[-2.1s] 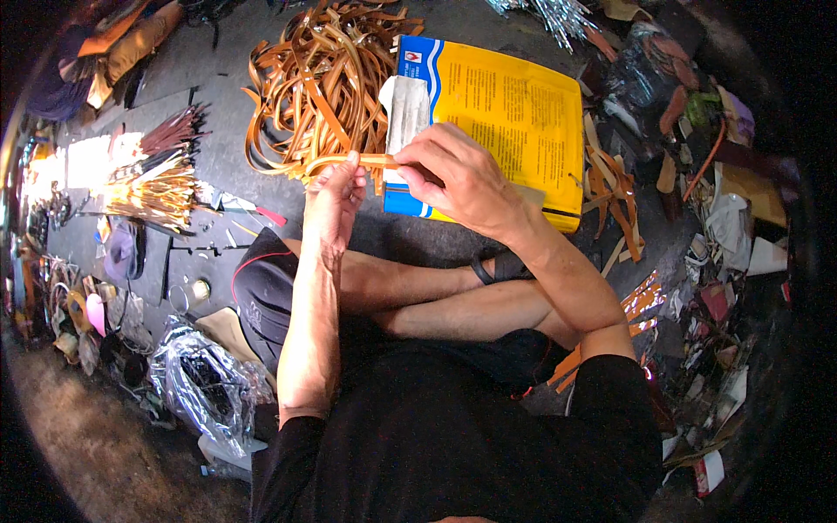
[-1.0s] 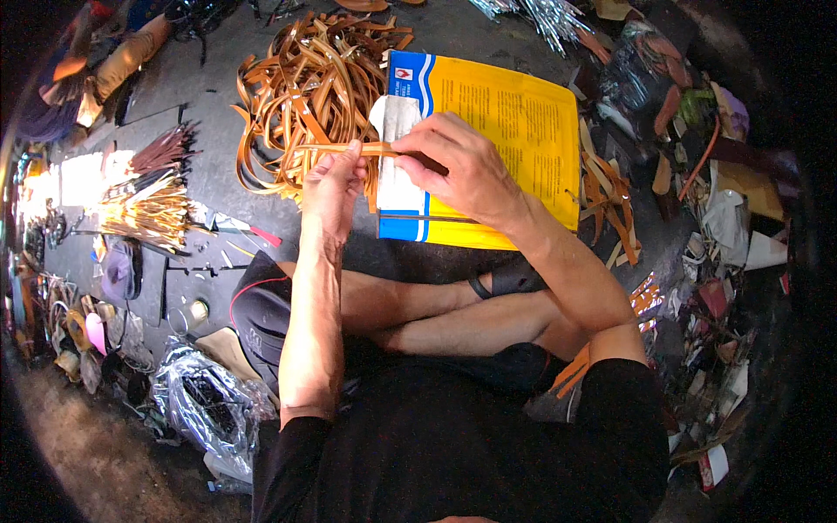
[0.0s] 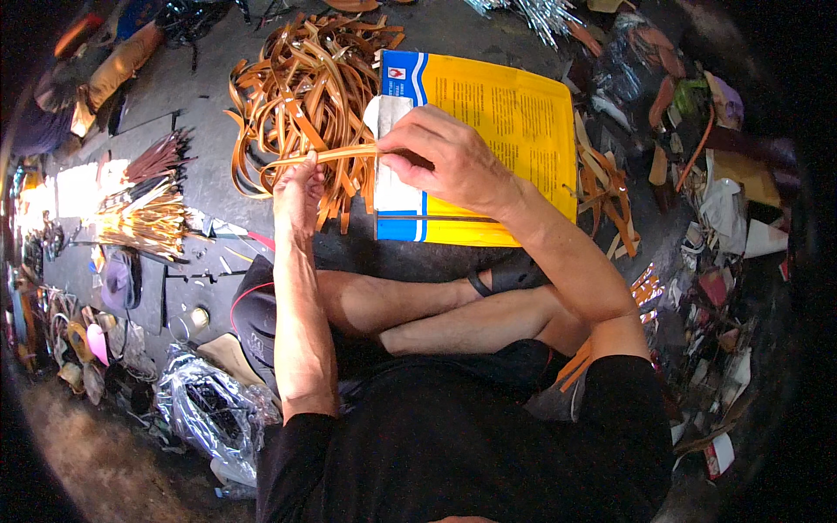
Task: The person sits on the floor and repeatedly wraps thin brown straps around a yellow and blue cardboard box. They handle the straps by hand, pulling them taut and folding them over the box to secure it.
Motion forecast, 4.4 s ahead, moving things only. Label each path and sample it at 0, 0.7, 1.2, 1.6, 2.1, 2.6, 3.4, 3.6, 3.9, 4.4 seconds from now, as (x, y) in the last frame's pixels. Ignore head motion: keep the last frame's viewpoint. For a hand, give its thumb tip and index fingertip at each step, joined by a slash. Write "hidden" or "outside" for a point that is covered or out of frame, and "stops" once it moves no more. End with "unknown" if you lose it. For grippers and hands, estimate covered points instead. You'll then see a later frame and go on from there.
brown strap: (337, 153) (321, 150) (310, 146) (312, 141) (300, 140) (134, 19) hidden hidden hidden hidden
brown strap: hidden hidden hidden hidden hidden hidden (575, 269) (545, 279) (514, 205) (439, 150)
left hand: (312, 154)/(313, 158) (278, 154)/(282, 162) (336, 133)/(360, 136) (381, 138)/(377, 139) (366, 139)/(363, 139) (173, 61)/(176, 22) (580, 308)/(593, 250) (509, 288)/(484, 272) (388, 196)/(372, 197) (379, 147)/(378, 150)
right hand: (400, 162)/(402, 152) (399, 154)/(403, 146) (399, 151)/(401, 144) (419, 172)/(415, 161) (401, 179)/(398, 149) (537, 252)/(541, 221) (590, 273)/(588, 262) (579, 299)/(574, 286) (614, 231)/(609, 227) (470, 154)/(470, 140)

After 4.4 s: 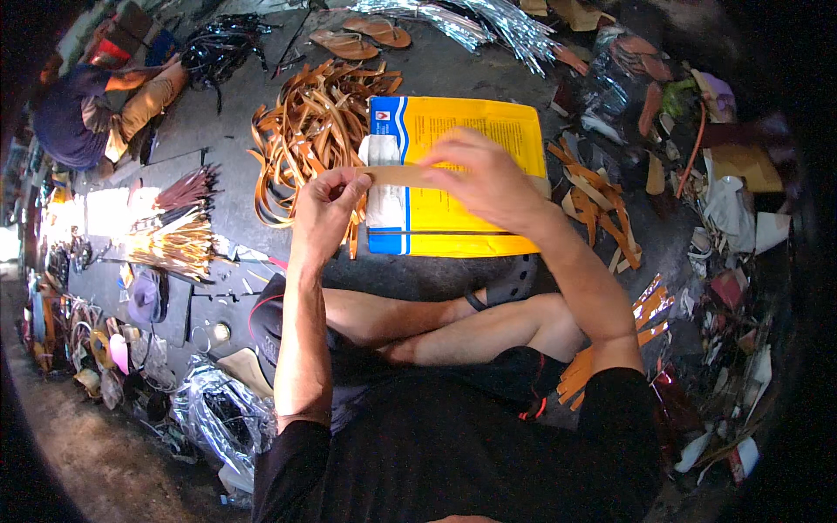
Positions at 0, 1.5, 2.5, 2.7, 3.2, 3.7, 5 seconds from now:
brown strap: (416, 177) (480, 184) (482, 185) (485, 187) (370, 176) (363, 171) (348, 177)
left hand: (368, 178)/(369, 181) (360, 172)/(368, 175) (315, 190)/(328, 185) (346, 176)/(358, 176) (336, 180)/(337, 182) (314, 172)/(346, 176) (300, 184)/(303, 189)
right hand: (439, 176)/(440, 166) (384, 183)/(383, 172) (385, 182)/(384, 170) (385, 183)/(384, 171) (389, 184)/(388, 173) (385, 182)/(386, 172) (394, 181)/(397, 174)

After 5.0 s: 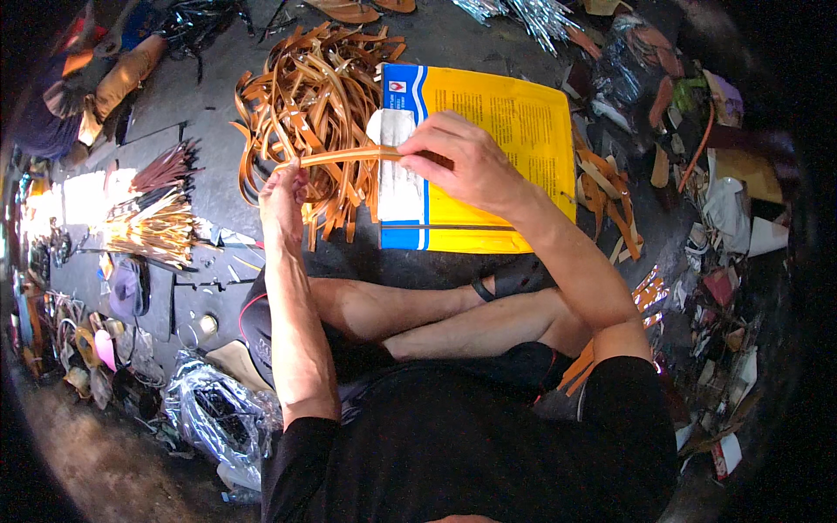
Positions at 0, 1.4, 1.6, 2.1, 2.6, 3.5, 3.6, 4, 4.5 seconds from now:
brown strap: hidden (604, 218) (599, 207) (616, 181) (640, 286) (484, 179) (442, 166) (532, 184) (513, 178)
left hand: (290, 161)/(293, 166) (273, 203)/(279, 183) (273, 242)/(277, 220) (371, 264)/(369, 239) (551, 305)/(553, 300) (369, 160)/(370, 160) (372, 159)/(370, 161) (371, 152)/(371, 158) (364, 154)/(372, 157)
right hand: (408, 163)/(412, 155) (597, 253)/(596, 253) (591, 224)/(593, 223) (616, 175)/(615, 175) (681, 219)/(676, 203) (545, 159)/(547, 142) (458, 161)/(453, 145) (411, 156)/(404, 147) (396, 170)/(399, 155)

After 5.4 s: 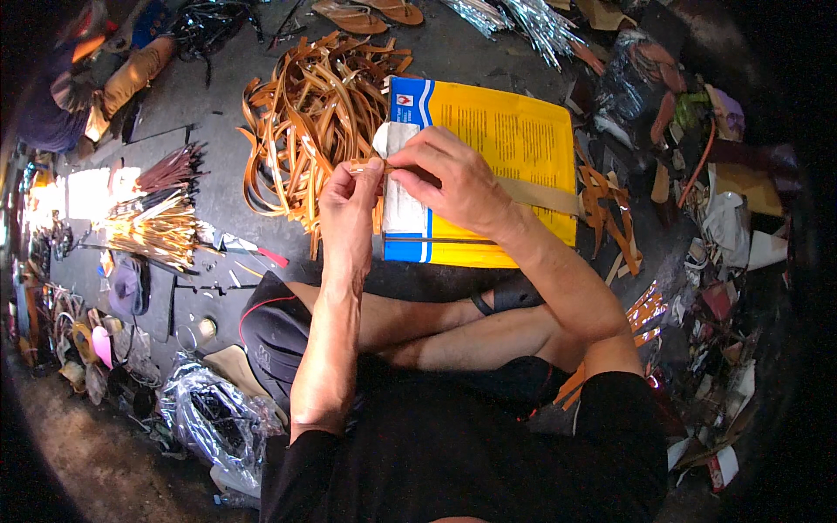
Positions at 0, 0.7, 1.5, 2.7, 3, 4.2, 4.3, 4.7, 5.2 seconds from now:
brown strap: (510, 190) (513, 197) (378, 169) (366, 167) (351, 169) (325, 159) (330, 150) hidden hidden
left hand: (365, 159)/(371, 169) (342, 178)/(344, 181) (347, 169)/(351, 173) (339, 166)/(341, 175) (319, 170)/(321, 178) (239, 159)/(251, 159) (228, 135)/(240, 131) (248, 180)/(251, 164) (288, 212)/(292, 189)
right hand: (402, 178)/(404, 167) (405, 187)/(406, 173) (405, 183)/(407, 169) (405, 178)/(411, 169) (407, 179)/(413, 170) (409, 200)/(394, 176) (420, 212)/(414, 174) (612, 224)/(611, 227) (601, 199)/(601, 199)

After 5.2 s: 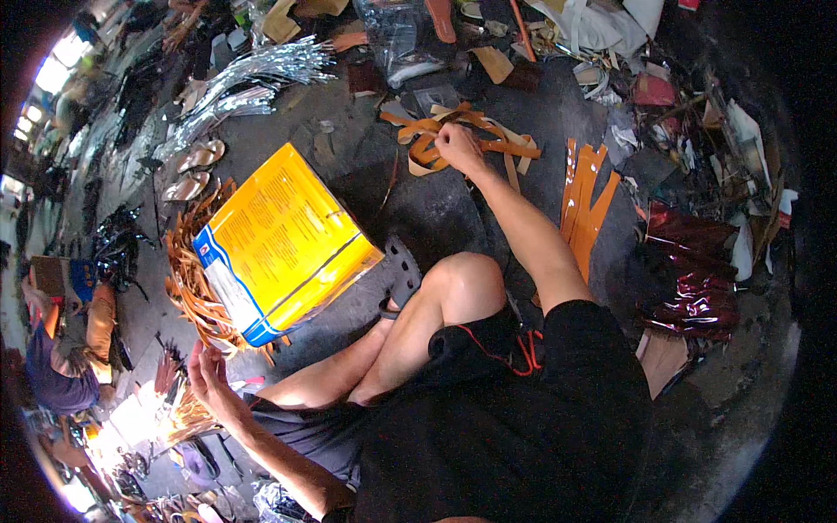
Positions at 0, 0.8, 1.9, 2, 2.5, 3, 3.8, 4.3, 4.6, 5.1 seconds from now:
brown strap: (432, 132) (333, 244) (310, 285) (294, 292) (292, 260) (302, 232) (294, 247) (294, 246) (297, 243) (287, 247)
left hand: (202, 356)/(201, 342) (328, 261)/(331, 254) (234, 289)/(238, 275) (282, 285)/(284, 262) (234, 315)/(241, 318) (228, 292)/(228, 292) (225, 288)/(234, 293) (230, 294)/(238, 294) (227, 298)/(235, 296) (214, 309)/(228, 303)
right hand: (437, 138)/(441, 137) (351, 257)/(350, 249) (369, 219)/(374, 212) (330, 275)/(330, 265) (387, 179)/(398, 174) (230, 282)/(225, 273) (239, 296)/(234, 289) stops

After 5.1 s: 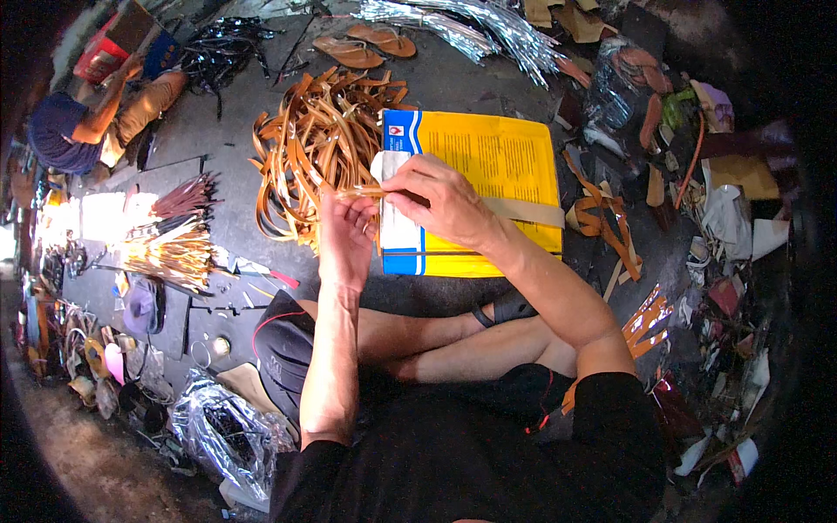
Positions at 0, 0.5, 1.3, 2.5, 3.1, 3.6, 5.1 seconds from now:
brown strap: (497, 208) (504, 210) (381, 194) (387, 194) (381, 192) (365, 187) (353, 189)
left hand: (337, 189)/(355, 195) (337, 196)/(340, 201) (361, 184)/(361, 195) (366, 187)/(371, 196) (359, 188)/(366, 199) (366, 188)/(372, 200) (342, 187)/(347, 198)
right hand: (395, 200)/(396, 192) (399, 203)/(401, 194) (405, 209)/(410, 202) (406, 206)/(412, 196) (403, 205)/(401, 194) (393, 202)/(391, 190) (395, 197)/(395, 187)

